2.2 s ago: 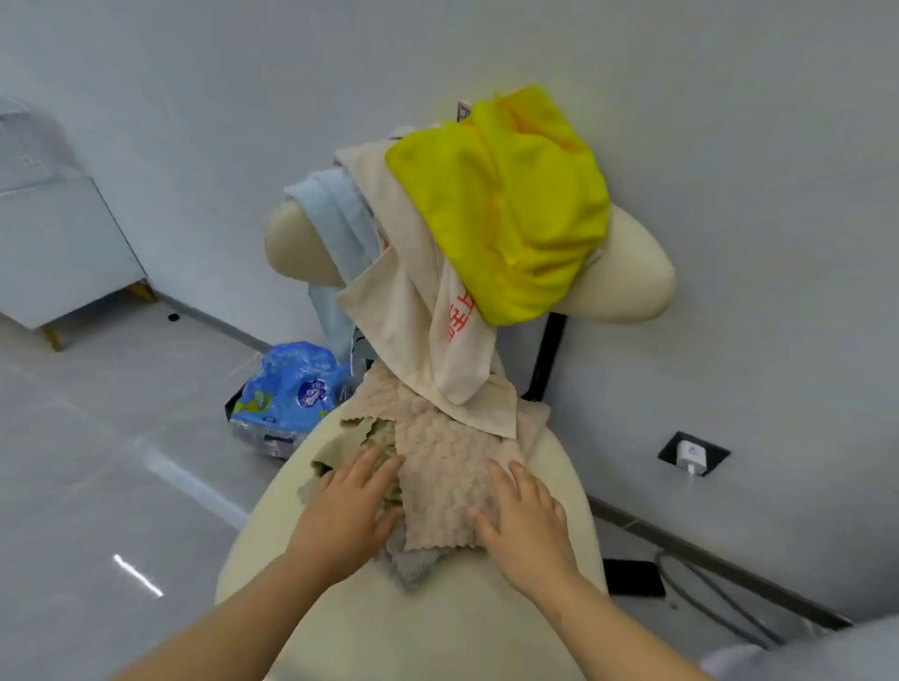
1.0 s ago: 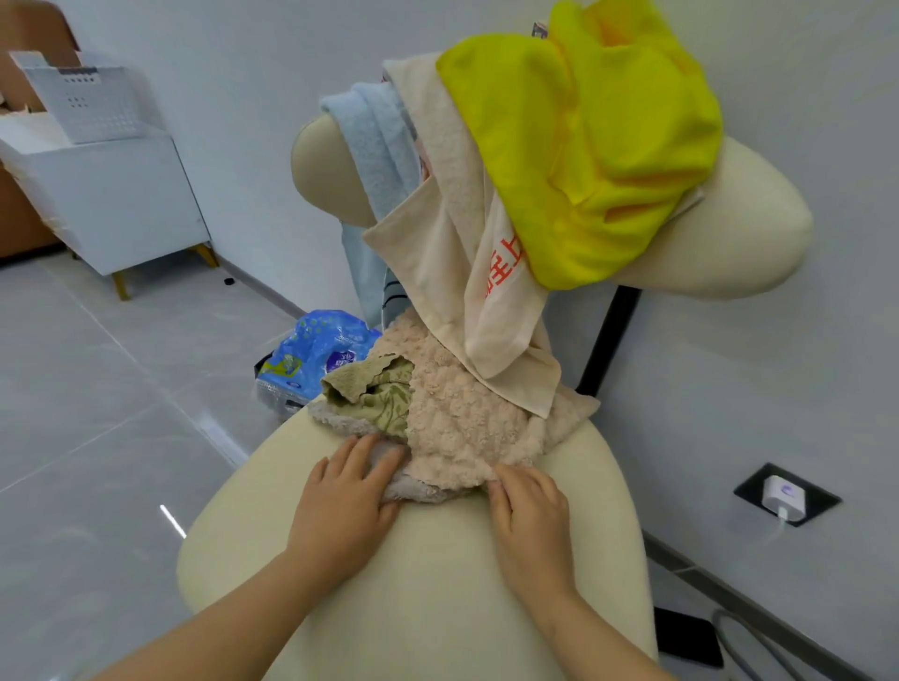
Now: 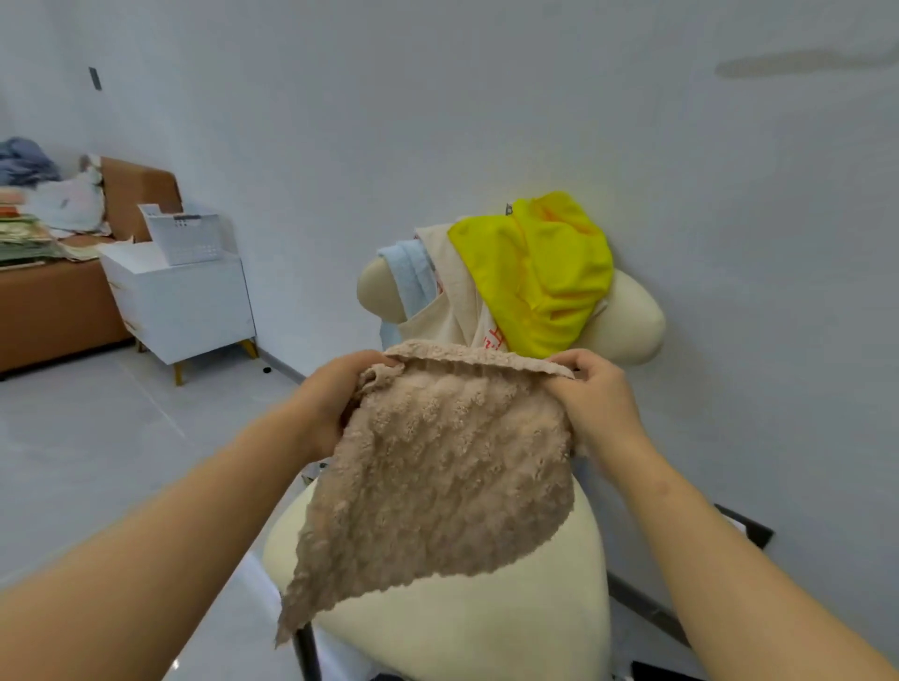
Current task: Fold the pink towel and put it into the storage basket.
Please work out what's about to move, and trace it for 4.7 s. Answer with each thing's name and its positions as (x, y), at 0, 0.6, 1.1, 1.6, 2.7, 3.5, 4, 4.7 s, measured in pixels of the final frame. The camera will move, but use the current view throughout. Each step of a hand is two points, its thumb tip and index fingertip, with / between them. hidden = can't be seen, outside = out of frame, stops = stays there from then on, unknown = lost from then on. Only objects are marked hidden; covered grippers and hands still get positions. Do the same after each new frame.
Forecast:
pink textured towel: (442, 470) (445, 584) (453, 561) (456, 556) (457, 531) (451, 594) (449, 575) (450, 575)
left hand: (403, 368)/(415, 380) (384, 471)/(382, 485) (393, 456)/(398, 418) (422, 589)/(425, 599) (351, 555)/(371, 540) (359, 550)/(366, 544) (363, 502)/(368, 510) (380, 510)/(364, 501)
right hand: (536, 373)/(536, 369) (520, 482)/(514, 489) (523, 469)/(519, 450) (510, 609)/(499, 606) (569, 617)/(551, 588) (539, 578)/(544, 594) (553, 549)/(553, 565) (536, 538)/(547, 530)

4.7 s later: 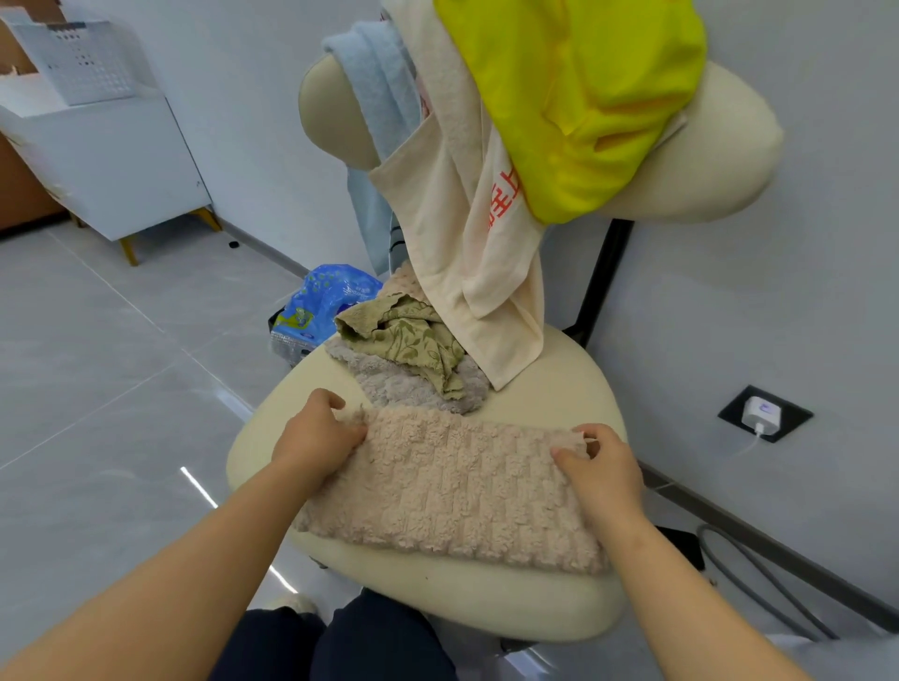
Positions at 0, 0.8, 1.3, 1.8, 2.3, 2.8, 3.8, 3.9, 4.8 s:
pink textured towel: (452, 487) (446, 473) (447, 478) (445, 489) (493, 495) (465, 499) (415, 493) (415, 500) (411, 519)
left hand: (363, 417)/(344, 406) (316, 399)/(339, 407) (349, 416)/(331, 406) (466, 500)/(452, 466) (531, 512)/(509, 447) (416, 424)/(408, 392) (414, 462)/(411, 421) (392, 483)/(402, 420) (405, 500)/(354, 508)
right hand: (555, 443)/(567, 432) (545, 422)/(548, 439) (545, 433)/(560, 459) (541, 482)/(544, 490) (602, 480)/(606, 482) (518, 430)/(517, 413) (428, 464)/(438, 414) (419, 481)/(436, 423) (444, 508)/(473, 473)

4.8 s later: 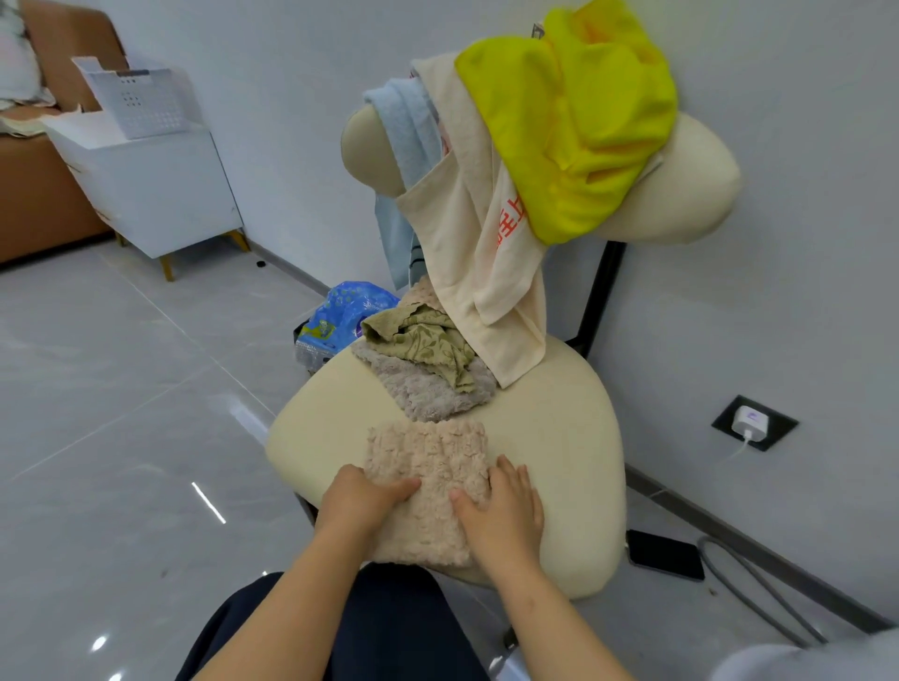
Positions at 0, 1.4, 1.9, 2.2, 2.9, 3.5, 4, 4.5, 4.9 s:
pink textured towel: (426, 491) (233, 82) (23, 41) (11, 26) (28, 6) (74, 18) (127, 79) (140, 102) (129, 82)
left hand: (421, 474)/(376, 482) (206, 55)/(211, 68) (8, 38)/(19, 30) outside/(10, 24) (15, 4)/(19, 0) (64, 15)/(75, 14) (121, 77)/(139, 81) (124, 108)/(142, 108) (114, 82)/(126, 93)
right hand: (455, 481)/(481, 456) (284, 112)/(295, 122) (73, 59)/(83, 66) (53, 36)/(60, 42) (52, 12)/(59, 17) (91, 24)/(98, 32) (132, 89)/(137, 96) (139, 110)/(148, 114) (111, 80)/(120, 92)

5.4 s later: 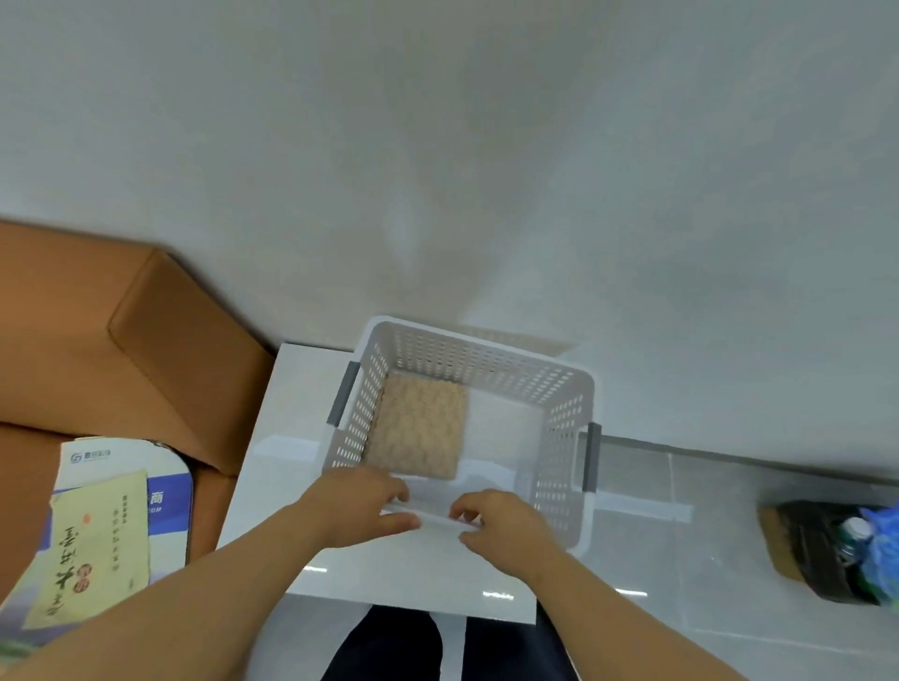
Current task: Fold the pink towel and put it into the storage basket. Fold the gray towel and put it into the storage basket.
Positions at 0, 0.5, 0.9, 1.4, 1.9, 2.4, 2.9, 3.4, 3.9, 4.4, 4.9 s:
white perforated storage basket: (462, 435) (463, 416) stops
left hand: (420, 517)/(411, 495) (422, 496)/(413, 484) (454, 437)/(461, 416) outside outside outside outside outside outside outside outside
right hand: (462, 526)/(446, 509) (481, 504)/(468, 485) (495, 465)/(505, 441) outside outside outside outside outside outside outside outside

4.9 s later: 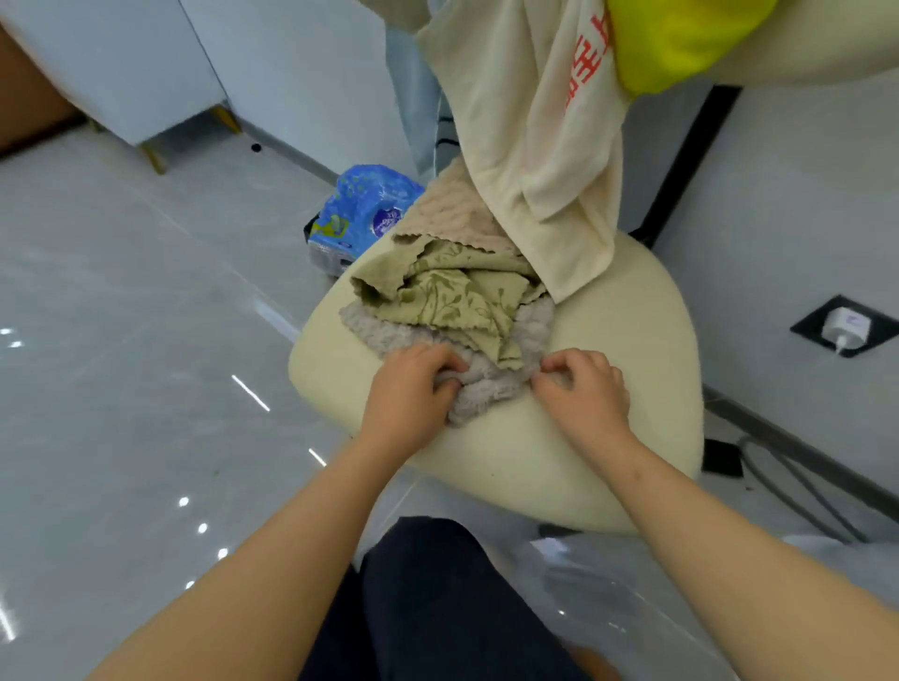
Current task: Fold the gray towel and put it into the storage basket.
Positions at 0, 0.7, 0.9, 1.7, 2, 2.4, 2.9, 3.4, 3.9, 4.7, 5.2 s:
gray textured towel: (478, 368) (475, 395) (470, 377) (520, 425) (543, 335) (583, 300) (503, 387) (501, 406) (492, 392) (505, 363) (508, 341)
green leaf-patterned cloth: (449, 292) (496, 310) (483, 291) (565, 236) stops
left hand: (451, 374)/(462, 363) (467, 336)/(455, 253) (440, 272)/(451, 271) (484, 363)/(477, 327) (493, 310)/(442, 263) (472, 218)/(516, 230) (449, 348)/(439, 304) (430, 334)/(397, 321) (423, 350)/(430, 311) (486, 356)/(464, 310) (466, 361)/(435, 359)
right hand: (533, 373)/(537, 365) (534, 372)/(533, 362) (524, 373)/(535, 359) (604, 379)/(624, 372) (618, 283)/(579, 259) (716, 247)/(675, 215) (554, 385)/(567, 330) (548, 359)/(567, 324) (541, 312)/(540, 322) (544, 356)/(544, 320) (579, 369)/(590, 359)

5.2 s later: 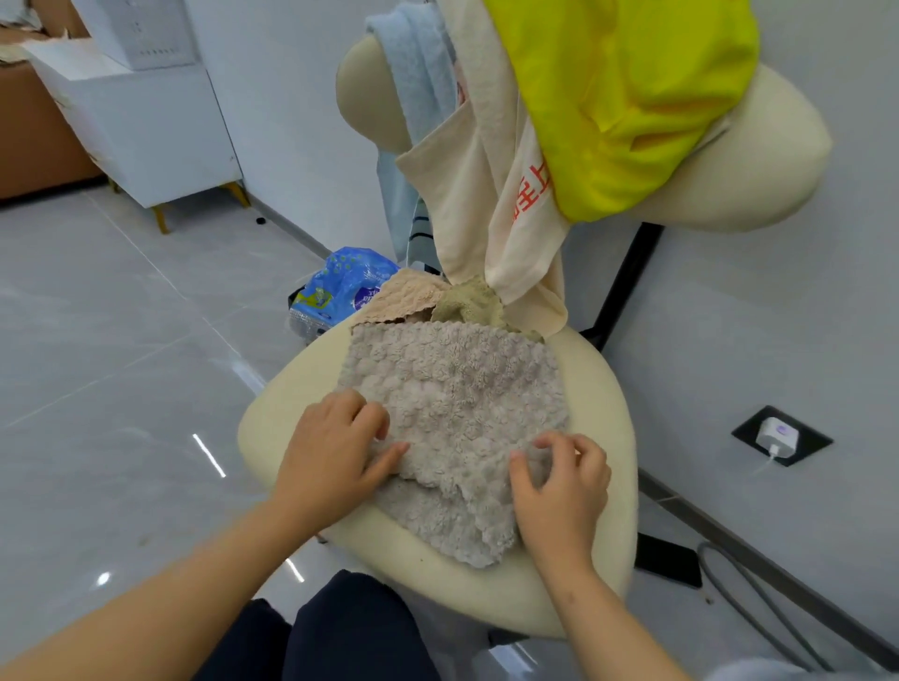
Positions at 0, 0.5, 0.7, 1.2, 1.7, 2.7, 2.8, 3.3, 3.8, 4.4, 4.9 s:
gray textured towel: (452, 421) (444, 435) (448, 445) (450, 460) (455, 441) (449, 453) (446, 480) (451, 480) (443, 470) (443, 465) (446, 495)
left hand: (406, 437)/(379, 433) (394, 534)/(390, 521) (366, 545)/(367, 542) (355, 528)/(387, 500) (342, 498)/(345, 509) (347, 436)/(350, 432) (344, 473)/(349, 474) (343, 399)/(346, 414) (348, 411)/(340, 401) (345, 410)/(326, 387) (346, 420)/(341, 425)
right hand: (515, 454)/(527, 446) (502, 495)/(502, 504) (579, 520)/(595, 509) (458, 592)/(472, 516) (567, 547)/(558, 505) (546, 473)/(551, 488) (545, 505)/(544, 507) (569, 441)/(566, 458) (551, 438)/(564, 458) (543, 435)/(560, 423) (545, 465)/(550, 463)

